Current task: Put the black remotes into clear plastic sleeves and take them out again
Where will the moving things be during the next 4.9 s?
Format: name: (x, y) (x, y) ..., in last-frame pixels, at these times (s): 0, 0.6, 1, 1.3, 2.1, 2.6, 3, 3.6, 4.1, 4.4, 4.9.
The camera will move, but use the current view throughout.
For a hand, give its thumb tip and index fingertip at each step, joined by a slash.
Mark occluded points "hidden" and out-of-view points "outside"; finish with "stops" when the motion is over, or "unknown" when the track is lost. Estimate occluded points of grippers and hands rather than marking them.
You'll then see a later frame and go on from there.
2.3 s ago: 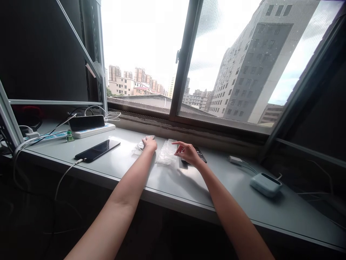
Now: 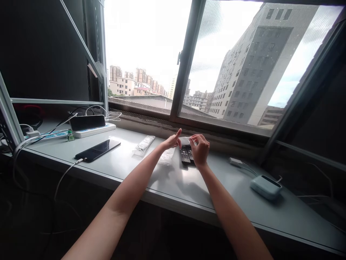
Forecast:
clear plastic sleeve: (184, 141) (179, 131) (171, 132) (168, 130) (163, 132) (171, 131) (173, 131) (176, 131) (180, 131) (178, 132) (175, 131)
left hand: (182, 130)/(181, 148) (173, 125)/(187, 126) (166, 124)/(174, 124) (161, 122)/(168, 122) (156, 121)/(160, 121) (168, 124)/(176, 127) (172, 125)/(182, 129) (178, 125)/(184, 130) (181, 127)/(189, 134) (177, 127)/(183, 134) (171, 124)/(180, 129)
right hand: (192, 137)/(191, 141) (185, 142)/(182, 141) (182, 148)/(176, 143) (180, 150)/(172, 145) (180, 150)/(172, 146) (182, 150)/(173, 142) (184, 149)/(175, 141) (186, 145)/(179, 138) (190, 145)/(181, 136) (186, 147)/(178, 139) (184, 148)/(175, 142)

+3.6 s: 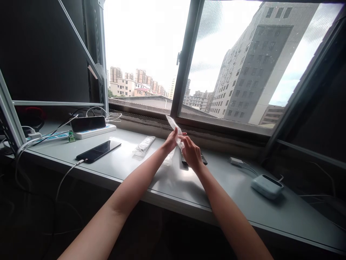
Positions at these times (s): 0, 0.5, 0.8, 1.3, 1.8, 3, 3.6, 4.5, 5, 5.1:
clear plastic sleeve: (176, 131) (179, 131) (178, 132) (174, 131) (172, 131) (166, 129) (160, 130) (151, 134) (150, 134) (153, 133)
black remote control: (204, 159) (204, 159) (204, 159) (204, 159) (204, 159) (199, 154) (199, 150) (174, 143) (172, 147) (172, 146)
right hand: (186, 146)/(178, 138) (189, 145)/(181, 136) (185, 147)/(177, 139) (184, 148)/(175, 142) (178, 148)/(175, 142) (199, 157)/(200, 155) (200, 153)/(200, 149) (180, 152)/(176, 143) (181, 156)/(175, 148) (180, 155)/(175, 146)

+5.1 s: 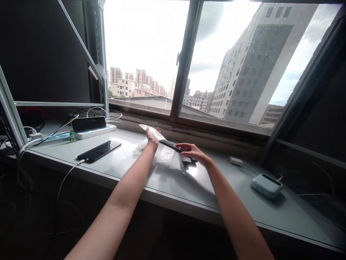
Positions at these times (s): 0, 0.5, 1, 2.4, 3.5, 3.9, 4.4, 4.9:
clear plastic sleeve: (153, 133) (161, 132) (162, 132) (173, 133) (172, 138) stops
black remote control: (172, 146) (172, 141) (171, 140) (175, 136) (173, 139) stops
left hand: (147, 127)/(152, 126) (161, 126)/(165, 127) (162, 128)/(166, 130) (173, 127)/(180, 129) (166, 128)/(175, 128) (166, 128)/(174, 128) unknown
right hand: (180, 154)/(175, 146) (177, 151)/(177, 139) (175, 152)/(176, 137) (178, 146)/(177, 136) (176, 149)/(179, 135) (175, 151)/(174, 139) (174, 155)/(171, 143) (176, 151)/(175, 143)

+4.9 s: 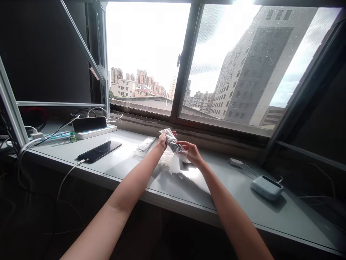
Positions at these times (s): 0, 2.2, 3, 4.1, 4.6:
clear plastic sleeve: (172, 141) (162, 143) (160, 145) (150, 146) (150, 146)
black remote control: (172, 141) (161, 143) (160, 145) (150, 146) (150, 146)
clear plastic sleeve: (168, 158) (168, 158) (171, 151) (171, 150) (179, 139)
left hand: (166, 131)/(171, 130) (162, 137)/(167, 140) (162, 142)/(160, 141) (162, 144)/(163, 143) (166, 149)/(168, 144)
right hand: (176, 152)/(175, 144) (173, 158)/(171, 159) (178, 152)/(176, 152) (179, 150)/(176, 151) (190, 139)/(188, 140)

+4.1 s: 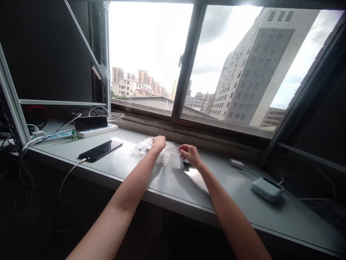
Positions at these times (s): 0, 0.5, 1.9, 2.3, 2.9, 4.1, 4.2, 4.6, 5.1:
clear plastic sleeve: (172, 150) (180, 139) (171, 135) (168, 136) (172, 134) (176, 134) stops
left hand: (163, 144)/(164, 143) (167, 149)/(168, 144) (169, 127)/(176, 131) (160, 126)/(168, 128) (166, 127)/(174, 129) (179, 129)/(181, 131) (181, 130)/(184, 132) (185, 133)/(188, 138) (185, 132)/(185, 134)
right hand: (180, 150)/(177, 151) (191, 140)/(189, 140) (180, 144)/(181, 147) (181, 146)/(180, 148) (183, 148)/(179, 143) (187, 145)/(184, 141) (186, 145)/(184, 140) (188, 145)/(186, 138) (190, 147)/(187, 133)

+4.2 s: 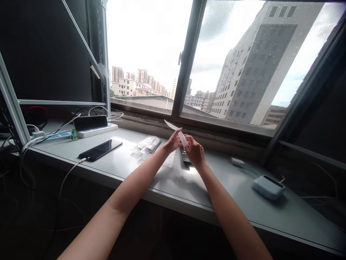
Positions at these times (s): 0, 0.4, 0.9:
left hand: (181, 129)/(184, 130) (185, 131)/(188, 137) (185, 130)/(185, 133)
right hand: (186, 144)/(184, 139) (188, 144)/(186, 137) (190, 146)/(187, 131)

